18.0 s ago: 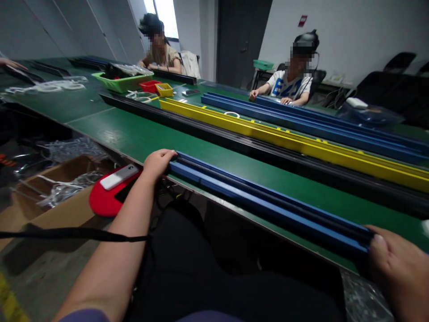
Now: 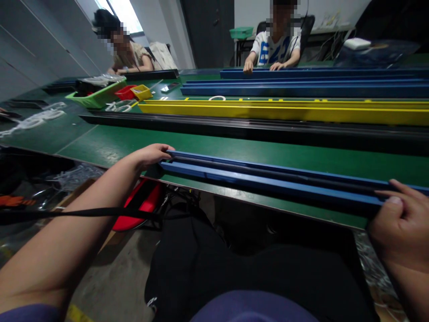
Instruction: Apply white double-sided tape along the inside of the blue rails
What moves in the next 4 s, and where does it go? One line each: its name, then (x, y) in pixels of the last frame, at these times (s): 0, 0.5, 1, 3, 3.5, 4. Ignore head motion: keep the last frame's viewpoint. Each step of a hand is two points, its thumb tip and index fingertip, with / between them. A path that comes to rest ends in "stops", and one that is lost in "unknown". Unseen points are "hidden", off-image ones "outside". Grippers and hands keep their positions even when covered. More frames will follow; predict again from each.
long blue rail: (282, 181) (282, 180) (283, 179) (308, 186) (326, 188) (330, 188)
left hand: (174, 160)/(176, 154) (171, 159)/(173, 154) (172, 161)/(174, 154) (171, 160)/(169, 162) (172, 158)/(169, 160) unknown
right hand: (395, 203)/(381, 194) (393, 203)/(380, 194) (391, 202)/(379, 194) (389, 200)/(376, 195) (388, 200)/(373, 195) (384, 199)/(371, 194)

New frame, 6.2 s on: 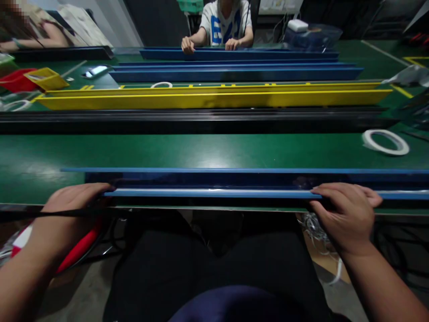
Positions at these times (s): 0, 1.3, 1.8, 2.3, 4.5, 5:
long blue rail: (261, 184) (291, 191) (302, 184) (323, 213) hidden hidden
left hand: (100, 203)/(118, 182) (107, 191)/(102, 165) (137, 193)/(139, 162) (126, 217)/(125, 185) (164, 233)/(179, 212) (163, 223)/(175, 207)
right hand: (312, 194)/(315, 194) (310, 196)/(313, 189) (322, 222)/(316, 214) (312, 227)/(273, 209) unknown

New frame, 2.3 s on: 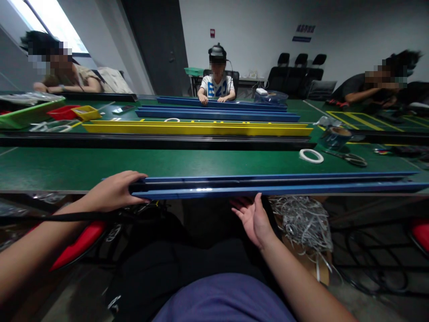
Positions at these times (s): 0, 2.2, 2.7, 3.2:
long blue rail: (268, 186) hidden hidden (295, 124)
left hand: (147, 198)/(147, 178) (178, 197)/(185, 192) (177, 192)/(182, 190) (125, 145)/(158, 130)

